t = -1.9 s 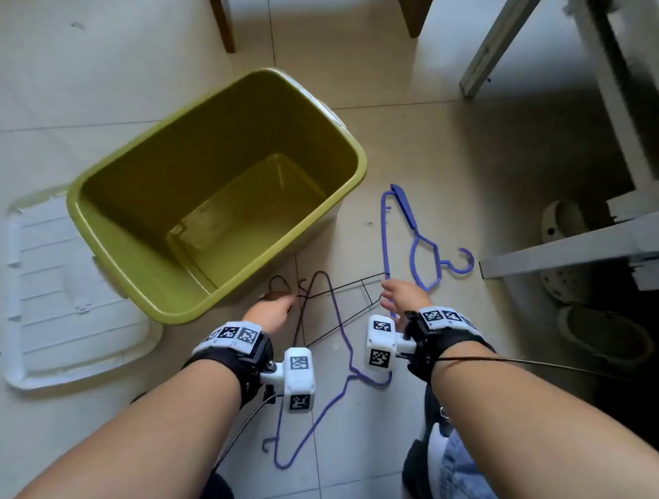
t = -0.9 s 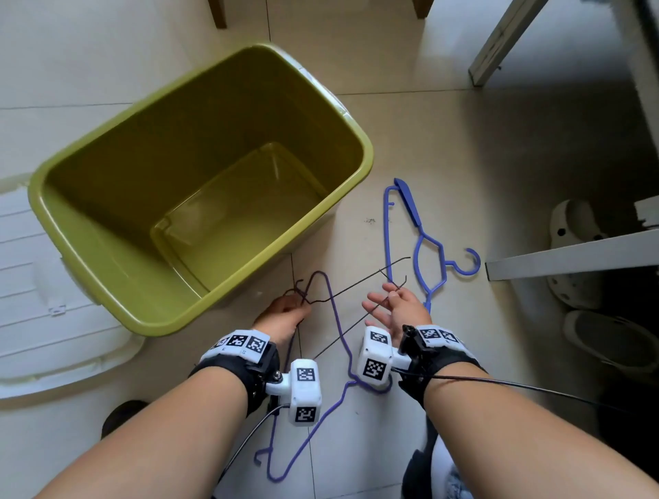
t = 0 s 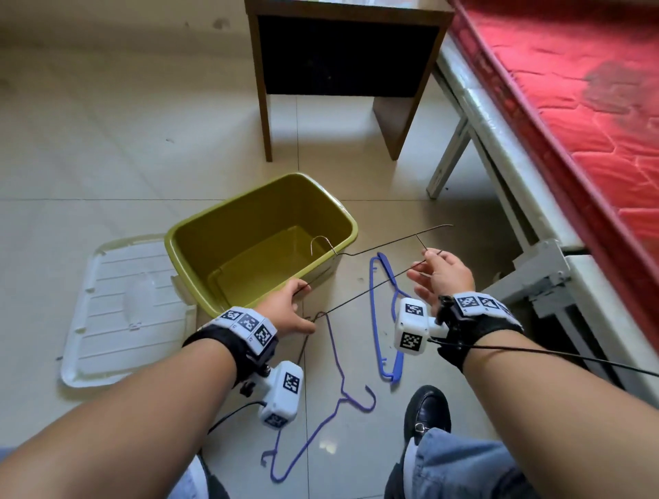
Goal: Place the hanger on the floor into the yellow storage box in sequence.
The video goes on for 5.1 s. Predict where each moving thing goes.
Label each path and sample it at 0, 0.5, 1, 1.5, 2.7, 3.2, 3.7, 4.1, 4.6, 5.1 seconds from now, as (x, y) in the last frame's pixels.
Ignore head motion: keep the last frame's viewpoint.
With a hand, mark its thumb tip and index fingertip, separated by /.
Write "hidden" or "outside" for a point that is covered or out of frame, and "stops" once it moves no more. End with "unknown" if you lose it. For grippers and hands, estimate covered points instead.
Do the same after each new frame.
black wire hanger: (358, 273) (296, 227) (264, 246) (269, 258) (283, 262) stops
thin purple hanger: (314, 396) (314, 396) (314, 396) (314, 396) (314, 396) (316, 391) (318, 388) (317, 362) (370, 291) (324, 317)
left hand: (316, 326)/(309, 289) (237, 277)/(199, 259) (198, 281)/(160, 261) (198, 281)/(162, 258) (319, 321)/(320, 321) (306, 351)/(294, 354) (305, 352)/(294, 354) (304, 349)/(296, 349) (324, 323)/(314, 296) (315, 294)/(312, 279)
right hand: (426, 252)/(423, 253) (357, 217)/(354, 215) (316, 219)/(309, 220) (304, 229)/(301, 230) (365, 354)/(361, 354) (372, 384)/(375, 393) (369, 387)/(366, 393) (377, 359)/(368, 359) (434, 303)/(424, 314) (350, 260)/(355, 275)

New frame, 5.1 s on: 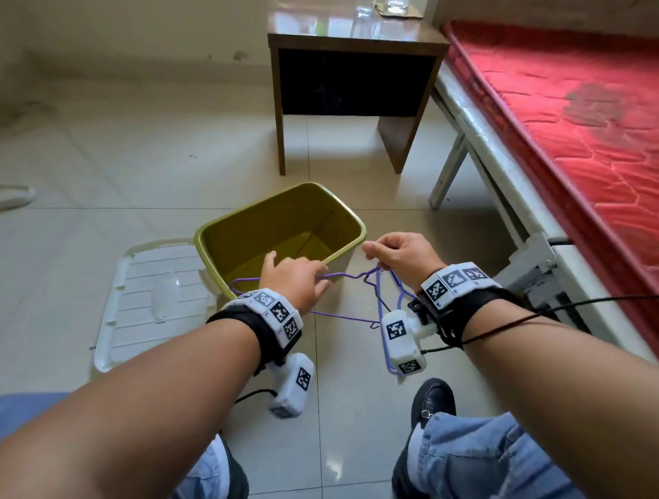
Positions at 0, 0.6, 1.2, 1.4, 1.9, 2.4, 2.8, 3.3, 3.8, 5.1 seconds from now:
thin purple hanger: (340, 293) (328, 272) (320, 231) (323, 215) (313, 238) (309, 264) (306, 276) (307, 289) stops
yellow storage box: (280, 242) (280, 242) (280, 242) (280, 242) (282, 246) (293, 258) (295, 262) (296, 262) (296, 262) (303, 259)
left hand: (332, 276)/(328, 265) (292, 263)/(301, 274) (260, 258)/(254, 244) (245, 279)/(218, 260) (233, 300)/(212, 274) (226, 303)/(214, 271) (214, 304)/(208, 267) (252, 287)/(241, 260) (369, 282)/(356, 273) (379, 288)/(365, 301)
right hand: (362, 243)/(366, 256) (401, 265)/(418, 253) (409, 212)/(400, 211) (400, 203)/(393, 200) (373, 218)/(368, 216) (360, 239)/(354, 237) (360, 256)/(356, 254) (376, 253)/(371, 253) (421, 300)/(418, 302) (416, 352)/(418, 355)

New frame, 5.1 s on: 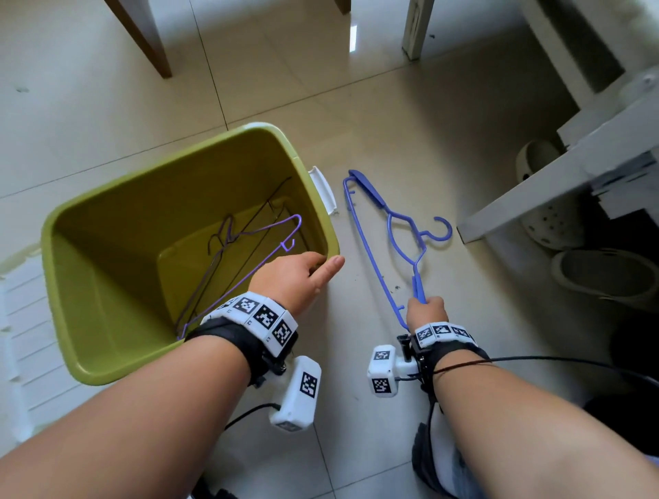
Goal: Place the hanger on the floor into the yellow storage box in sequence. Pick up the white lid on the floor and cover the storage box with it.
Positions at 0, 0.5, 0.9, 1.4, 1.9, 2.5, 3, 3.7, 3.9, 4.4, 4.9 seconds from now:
blue plastic hanger: (393, 242) (391, 190) (266, 191) (219, 274) (221, 291) (233, 285) (239, 280) stops
yellow storage box: (191, 252) (188, 261) (186, 266) (189, 258) (202, 263) (211, 266) (214, 261) stops
left hand: (338, 256)/(324, 272) (254, 323)/(254, 314) (164, 336)/(146, 321) (125, 344)/(70, 350) (145, 373)/(78, 346) (154, 366)/(87, 348) outside outside outside (46, 425)/(66, 405) (82, 413)/(96, 402)
right hand: (417, 305)/(421, 304) (419, 267)/(410, 271) (364, 248)/(360, 254) (312, 264)/(323, 274) (284, 261)/(305, 258) (276, 242)/(289, 212) (193, 232)/(221, 230) outside (3, 404)/(48, 403) (130, 371)/(154, 374) (147, 386)/(167, 375)

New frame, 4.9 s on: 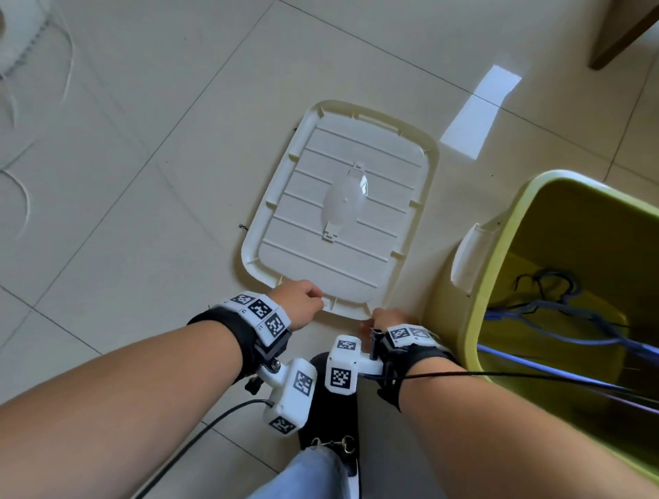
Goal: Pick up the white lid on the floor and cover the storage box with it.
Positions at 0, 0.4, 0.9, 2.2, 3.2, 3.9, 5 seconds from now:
white box lid: (343, 208) (332, 194) (395, 58) hidden hidden outside (629, 369)
left hand: (319, 298)/(319, 291) (290, 293)/(293, 231) (301, 115)/(331, 68) unknown
right hand: (360, 318)/(369, 320) (361, 293)/(363, 281) (573, 63)/(507, 95) unknown

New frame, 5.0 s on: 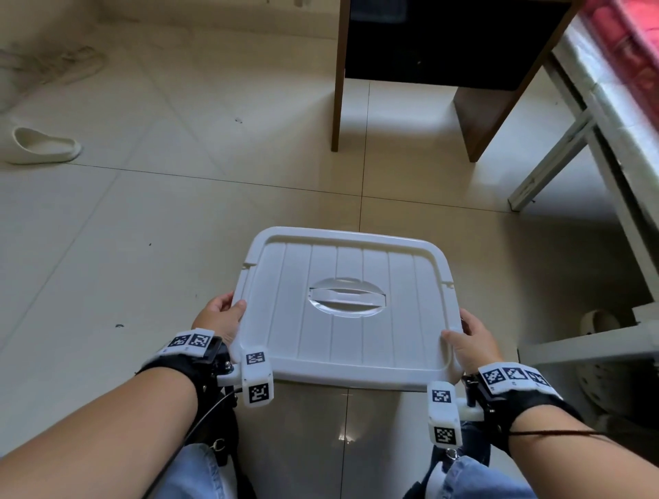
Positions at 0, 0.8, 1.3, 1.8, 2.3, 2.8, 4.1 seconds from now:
white box lid: (347, 303) (343, 309) (344, 309) (344, 310) (344, 310) (343, 309) (340, 289)
left hand: (243, 302)/(238, 295) (244, 310)/(240, 304) (247, 304)/(221, 305) (245, 314)/(238, 301) (246, 311)/(239, 299) (249, 320)/(242, 304) (249, 281)/(242, 306)
right hand: (446, 338)/(440, 314) (444, 340)/(451, 316) (446, 324)/(474, 319) (443, 324)/(458, 322) (446, 324)/(462, 321) (439, 324)/(452, 316) (419, 333)/(432, 338)

